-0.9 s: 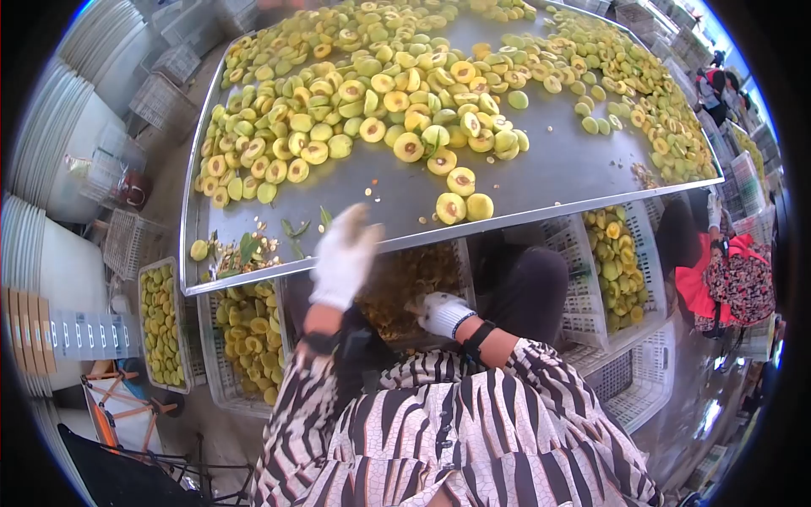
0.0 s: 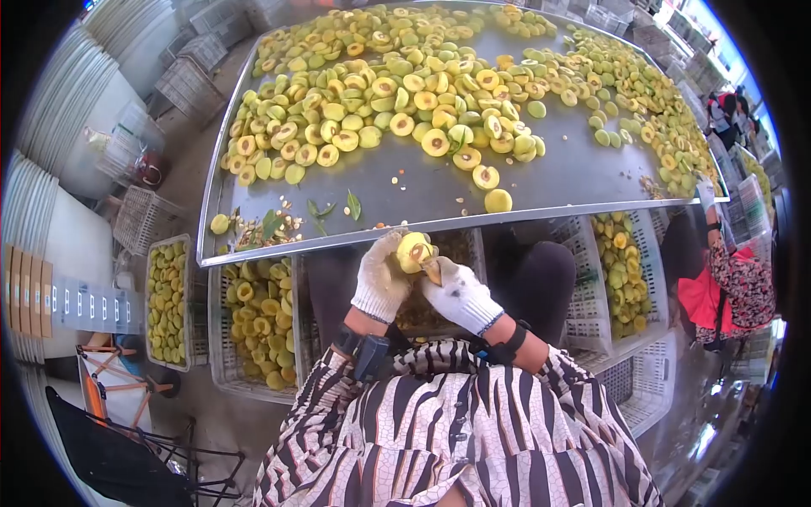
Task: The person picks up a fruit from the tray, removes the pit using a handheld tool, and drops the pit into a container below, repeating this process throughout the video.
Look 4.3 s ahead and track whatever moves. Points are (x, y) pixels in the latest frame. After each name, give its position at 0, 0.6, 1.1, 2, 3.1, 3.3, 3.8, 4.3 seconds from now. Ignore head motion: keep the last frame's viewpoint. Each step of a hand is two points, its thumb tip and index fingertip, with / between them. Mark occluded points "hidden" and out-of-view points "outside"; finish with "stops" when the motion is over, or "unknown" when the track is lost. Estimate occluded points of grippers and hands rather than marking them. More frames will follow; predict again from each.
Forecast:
yellow-green fruit half: (413, 251) (418, 267) (420, 263) (409, 270) (420, 263) (413, 254) hidden hidden
small pitting tool: (431, 269) (428, 286) (424, 288) (414, 293) (416, 285) (416, 274) (478, 239) (540, 212)
left hand: (391, 234)/(403, 227) (395, 231)/(418, 246) (401, 230)/(421, 250) (394, 239)/(418, 257) (382, 225)/(404, 229) (375, 225)/(400, 231) (237, 282)/(222, 282) (515, 192)/(510, 176)
right hand: (423, 279)/(432, 274) (425, 299)/(431, 291) (413, 308)/(415, 311) (404, 310)/(406, 312) (412, 292)/(414, 298) (418, 289)/(416, 289) (467, 240)/(471, 237) (519, 208)/(519, 211)

